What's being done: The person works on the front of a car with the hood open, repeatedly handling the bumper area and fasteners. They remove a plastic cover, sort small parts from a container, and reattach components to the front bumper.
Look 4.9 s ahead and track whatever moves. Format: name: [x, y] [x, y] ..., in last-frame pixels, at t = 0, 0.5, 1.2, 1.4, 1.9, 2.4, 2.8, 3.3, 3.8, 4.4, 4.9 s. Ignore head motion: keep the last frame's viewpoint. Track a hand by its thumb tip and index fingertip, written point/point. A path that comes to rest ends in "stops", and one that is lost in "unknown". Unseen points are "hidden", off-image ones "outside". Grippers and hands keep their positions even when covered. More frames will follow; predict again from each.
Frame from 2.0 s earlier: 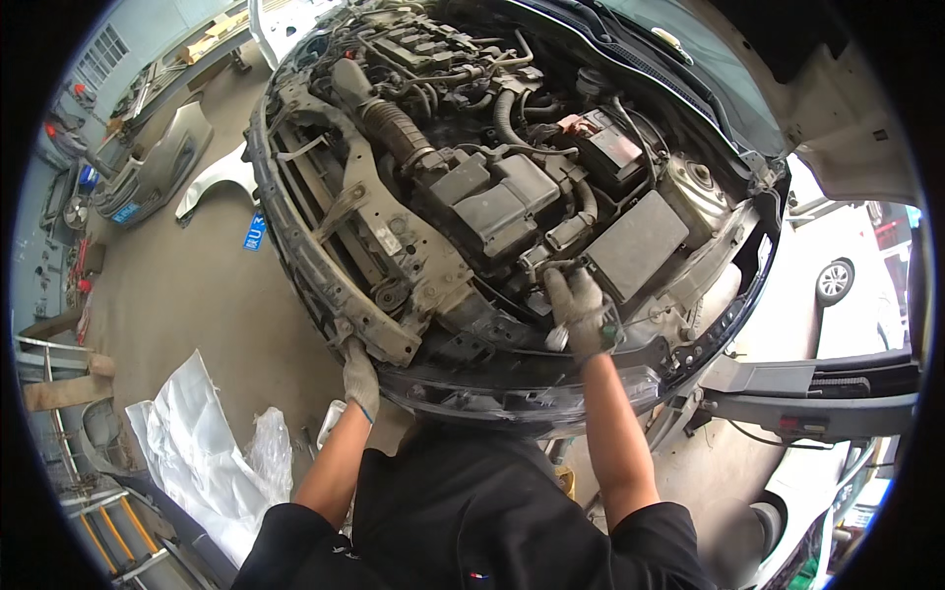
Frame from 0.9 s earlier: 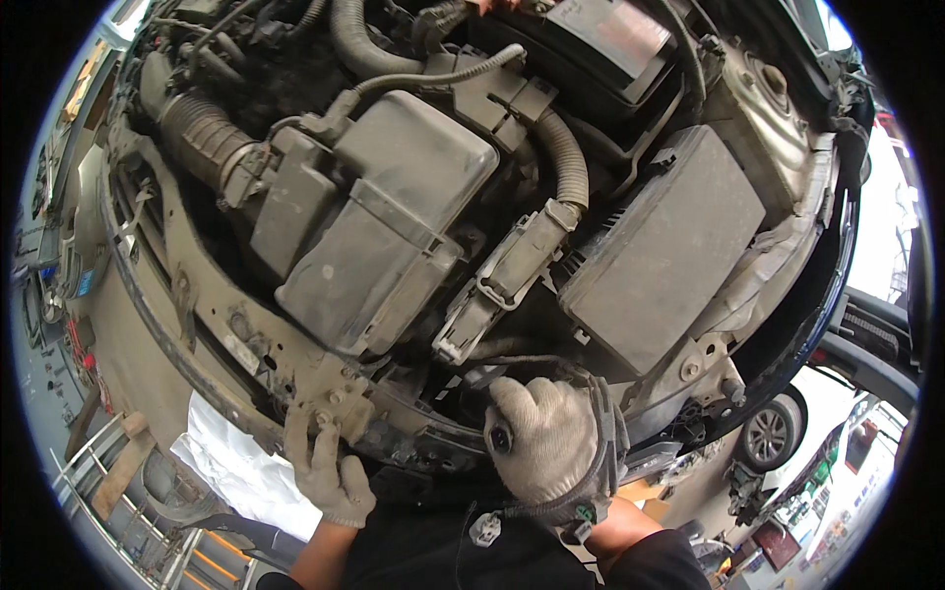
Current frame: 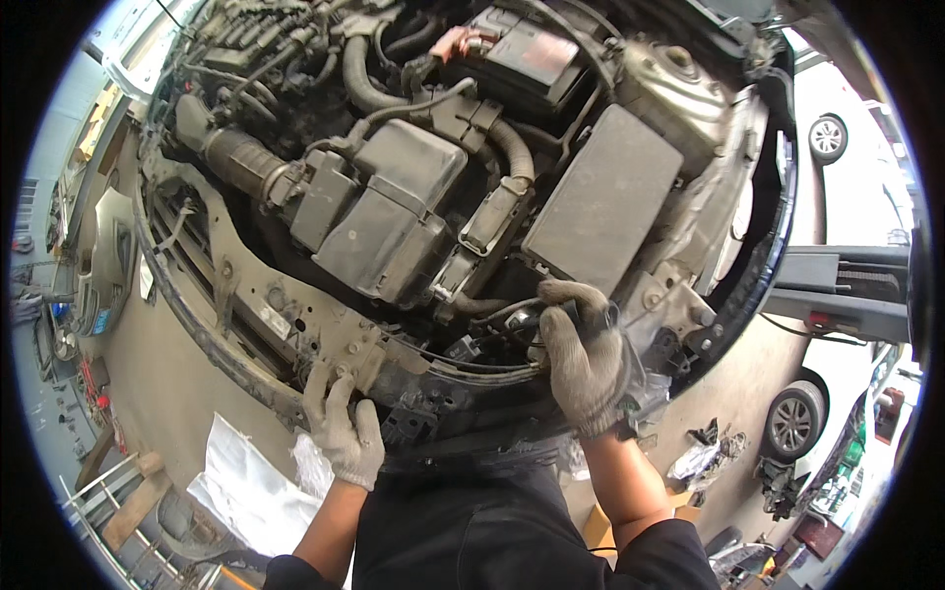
headlight assembly: [495, 428] [495, 428] [519, 376] [513, 373] [502, 378] [492, 372] [502, 387] [508, 385] [506, 385] [505, 403] [498, 427]
wiring harness with connectors: [620, 354] [591, 350] [576, 349] [571, 349] [547, 343] stops
left hand: [352, 406]/[345, 381] [517, 319]/[514, 294] [496, 381]/[515, 343] [493, 372]/[510, 342] [477, 245]/[463, 228] [500, 235]/[467, 211] [355, 357]/[342, 328] [378, 404]/[359, 386] [385, 408]/[364, 391] [400, 417]/[375, 404] [411, 414]/[378, 403]
right hand: [554, 312]/[551, 292] [534, 358]/[531, 340] [550, 424]/[543, 426] [553, 421]/[542, 419] [545, 423]/[538, 423] [531, 417]/[526, 413] [521, 419]/[516, 407] [530, 421]/[522, 408] [517, 412]/[515, 404] [525, 419]/[521, 412] [540, 386]/[577, 374]

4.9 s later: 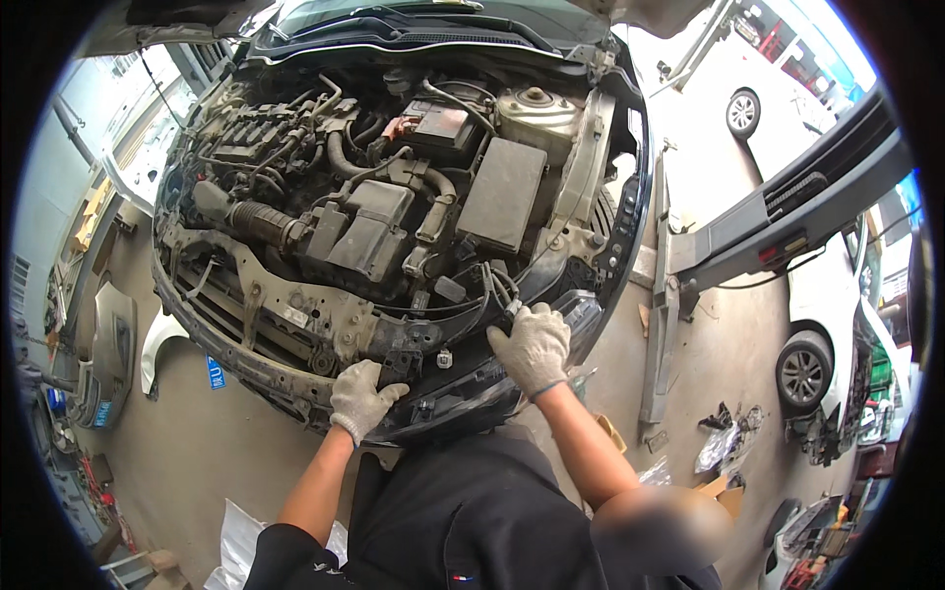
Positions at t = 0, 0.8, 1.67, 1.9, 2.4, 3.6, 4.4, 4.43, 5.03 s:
headlight assembly: [475, 381] [500, 371] [495, 368] [494, 370] [487, 362] [468, 391] [482, 383] stops
left hand: [405, 386]/[378, 382] [412, 383]/[388, 378] [391, 384]/[369, 378] [393, 384]/[368, 377] [391, 378]/[376, 369] [333, 432]/[336, 427] [331, 401]/[350, 386] stops
right hand: [495, 331]/[524, 321] [580, 369]/[571, 379] [498, 406]/[497, 388] [502, 401]/[499, 390] [499, 396]/[503, 384] [611, 273]/[622, 261] [606, 266]/[608, 258] stops

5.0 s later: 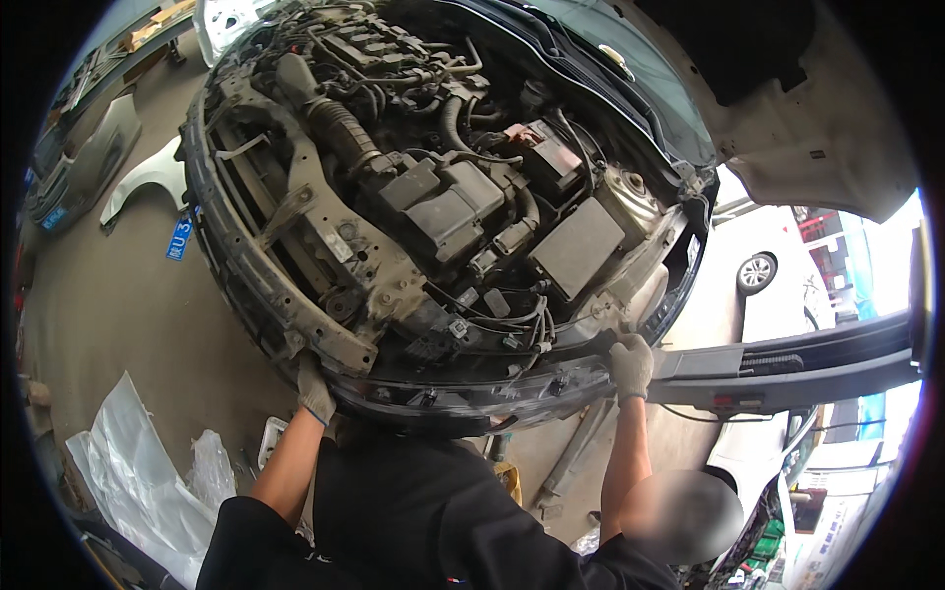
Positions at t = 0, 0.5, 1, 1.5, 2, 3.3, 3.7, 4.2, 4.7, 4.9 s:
headlight assembly: [472, 395] [488, 396] [478, 406] [486, 391] [492, 390] [389, 444] [367, 457] [400, 494] [398, 484] [399, 476]
left hand: [306, 346]/[328, 337] [291, 349]/[318, 341] [293, 351]/[326, 355] [309, 336]/[339, 344] [315, 331]/[343, 339] [262, 346]/[263, 360] [260, 353]/[258, 369] [255, 376]/[253, 391] [258, 372]/[256, 387] [259, 369]/[257, 383]
right hand: [620, 347]/[621, 341] [623, 355]/[618, 344] [615, 350]/[611, 344] [622, 344]/[619, 335] [630, 359]/[637, 353] [461, 455]/[456, 444] [460, 464]/[442, 451] [476, 455]/[465, 434] stops

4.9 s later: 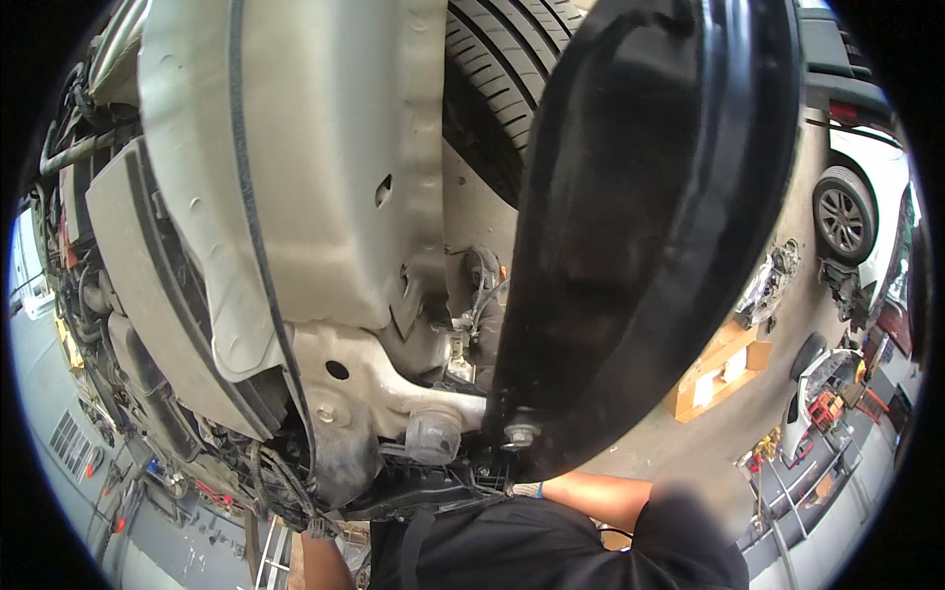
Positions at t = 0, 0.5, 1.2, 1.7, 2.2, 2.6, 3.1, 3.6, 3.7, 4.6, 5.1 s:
headlight assembly: [421, 494] [414, 451] [394, 394] [406, 381] [407, 342] [399, 392] [401, 409] [410, 408] [404, 417] [384, 457] [398, 445]
left hand: [289, 479]/[304, 470] [285, 482]/[297, 469] [297, 482]/[300, 466] [270, 453]/[283, 418] [280, 425]/[298, 398] [284, 431]/[292, 403] [291, 449]/[296, 418] [305, 445]/[309, 421] [303, 454]/[304, 430] [282, 477]/[286, 450] [281, 531]/[260, 526]
right hand: [449, 486]/[433, 464] [440, 465]/[437, 455] [443, 462]/[449, 439] [453, 432]/[450, 413] [486, 437]/[500, 410] [482, 349]/[498, 311] [499, 361]/[510, 321] [495, 371]/[499, 322] [499, 370]/[501, 325] [449, 472]/[456, 447] [519, 414]/[505, 381]

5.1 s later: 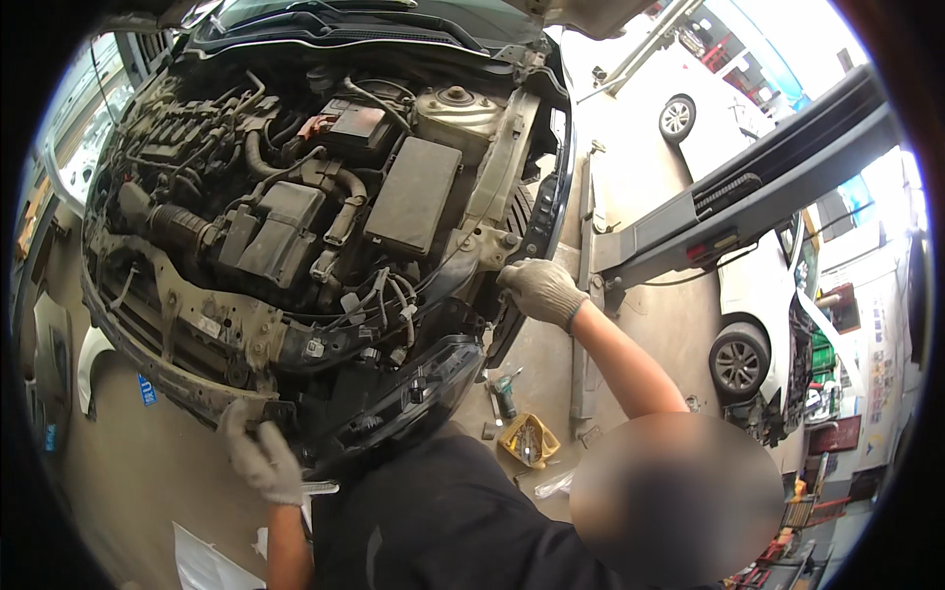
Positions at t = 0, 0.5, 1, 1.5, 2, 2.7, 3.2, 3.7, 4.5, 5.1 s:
headlight assembly: [391, 410] [391, 410] [391, 410] [391, 410] [391, 410] [398, 400] [431, 373] [409, 361] stops
left hand: [256, 426]/[239, 406] [333, 309]/[330, 302] [334, 307]/[331, 311] [335, 308]/[331, 311] [394, 335]/[375, 307] [417, 383]/[400, 343] [451, 360]/[447, 310] [529, 344]/[509, 318] [496, 296]/[486, 293] [468, 314]/[460, 302]
right hand: [517, 290]/[510, 282] [512, 304]/[515, 300] [534, 324]/[512, 299] [537, 322]/[512, 296] [533, 326]/[511, 301] [536, 336]/[536, 325] [510, 365]/[508, 360] [531, 336]/[522, 341] [540, 269]/[516, 272] [515, 274]/[489, 267]

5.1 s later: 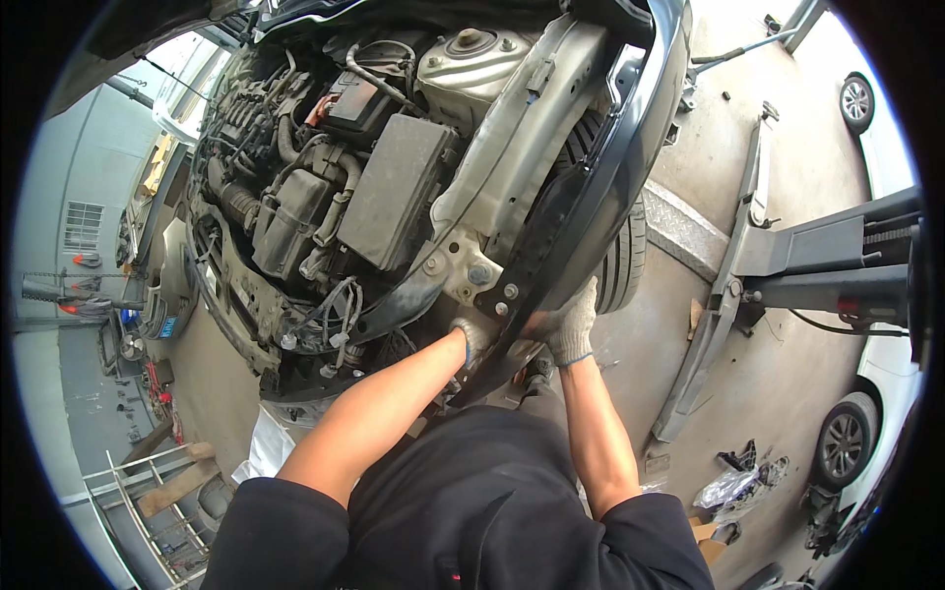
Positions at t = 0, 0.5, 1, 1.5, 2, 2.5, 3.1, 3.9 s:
headlight assembly: [310, 386] [310, 386] [310, 386] [310, 386] [325, 408] [329, 403] [344, 393] [352, 391]
left hand: [513, 313]/[512, 295] [518, 313]/[521, 300] [517, 317]/[523, 309] [233, 403]/[243, 389] [279, 378]/[299, 362] [297, 390]/[315, 371] [305, 383]/[323, 362] [312, 383]/[334, 365]
right hand: [587, 277]/[556, 261] [587, 280]/[563, 268] [592, 270]/[567, 257] [591, 343]/[581, 344] [441, 347]/[468, 329] [473, 313]/[497, 299] [498, 288]/[517, 275] [505, 286]/[526, 279]

